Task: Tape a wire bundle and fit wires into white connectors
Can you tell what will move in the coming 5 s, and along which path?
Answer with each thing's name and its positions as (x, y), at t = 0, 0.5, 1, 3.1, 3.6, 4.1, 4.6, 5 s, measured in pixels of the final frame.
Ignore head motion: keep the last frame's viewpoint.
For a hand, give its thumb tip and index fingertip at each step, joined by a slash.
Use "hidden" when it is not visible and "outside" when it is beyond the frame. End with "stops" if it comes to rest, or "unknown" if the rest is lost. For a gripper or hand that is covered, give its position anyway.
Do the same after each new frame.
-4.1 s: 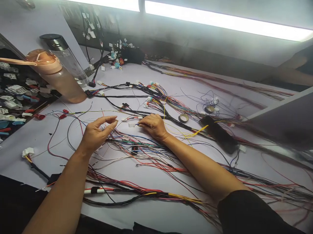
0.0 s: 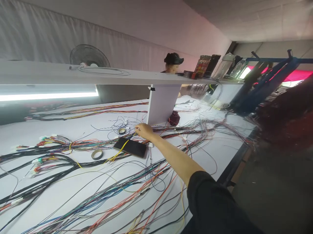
white connector with blue wires: (136, 129) (131, 120) (151, 98) hidden hidden outside outside outside
right hand: (135, 130)/(135, 130) (128, 122)/(130, 120) (146, 104)/(143, 101) (96, 155)/(86, 135) unknown

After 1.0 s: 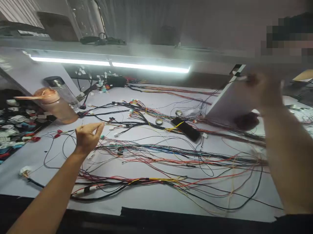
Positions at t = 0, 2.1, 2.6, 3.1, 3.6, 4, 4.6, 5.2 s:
white connector with blue wires: (242, 79) hidden hidden (103, 152) (100, 146) (101, 146) (99, 146) (93, 146)
right hand: (230, 85)/(226, 82) (165, 117)/(160, 100) (157, 167)/(149, 166) (170, 146)/(167, 146) (122, 135)/(120, 131) (120, 132)/(123, 133) (120, 131)/(124, 132) (123, 128)/(125, 129)

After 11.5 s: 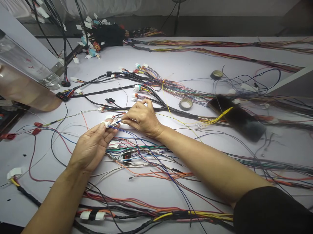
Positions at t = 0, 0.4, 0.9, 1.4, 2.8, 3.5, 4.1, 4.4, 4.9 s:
white connector with blue wires: (108, 123) (107, 123) (106, 123) (106, 123) (80, 224) (88, 213) (88, 204) (80, 208) (80, 218)
left hand: (107, 123)/(113, 122) (107, 123)/(113, 122) (106, 123)/(112, 122) (107, 123)/(112, 122) (77, 225)/(93, 211) (81, 220)/(100, 201) (79, 208)/(100, 190) (73, 214)/(93, 194) (72, 225)/(92, 204)
right hand: (120, 121)/(122, 119) (122, 121)/(123, 121) (123, 121)/(124, 123) (124, 121)/(124, 123) (97, 178)/(99, 174) (113, 164)/(120, 163) (117, 161)/(121, 162) (119, 161)/(124, 161) (123, 171)/(122, 166)

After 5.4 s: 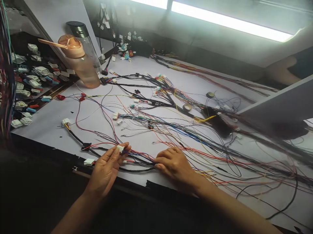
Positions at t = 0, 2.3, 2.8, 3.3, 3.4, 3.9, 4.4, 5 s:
white connector with blue wires: (120, 149) hidden hidden (169, 153) (176, 154) (173, 149) (186, 153) (187, 155)
right hand: (157, 164)/(154, 162) (211, 157)/(211, 154) (218, 156)/(217, 156) (206, 156)/(206, 157) (208, 155)/(205, 157) (208, 159)/(205, 159) (223, 162)/(219, 162) (213, 164)/(210, 161)

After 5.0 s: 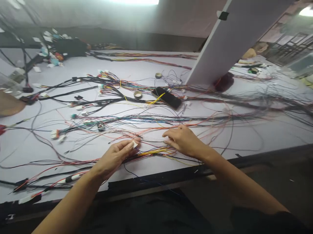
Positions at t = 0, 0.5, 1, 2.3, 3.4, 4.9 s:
white connector with blue wires: (134, 144) (110, 132) (103, 128) (123, 166) hidden (71, 130)
white wires with black sleeve: hidden (141, 144) (150, 139) (177, 172) hidden (147, 143)
left hand: (135, 143)/(140, 142) (110, 130)/(115, 128) (102, 128)/(105, 127) (120, 166)/(131, 162) unknown
right hand: (165, 140)/(163, 138) (171, 155)/(173, 161) (167, 151)/(167, 144) (110, 123)/(105, 124) (135, 116)/(144, 122) (197, 121)/(188, 107)

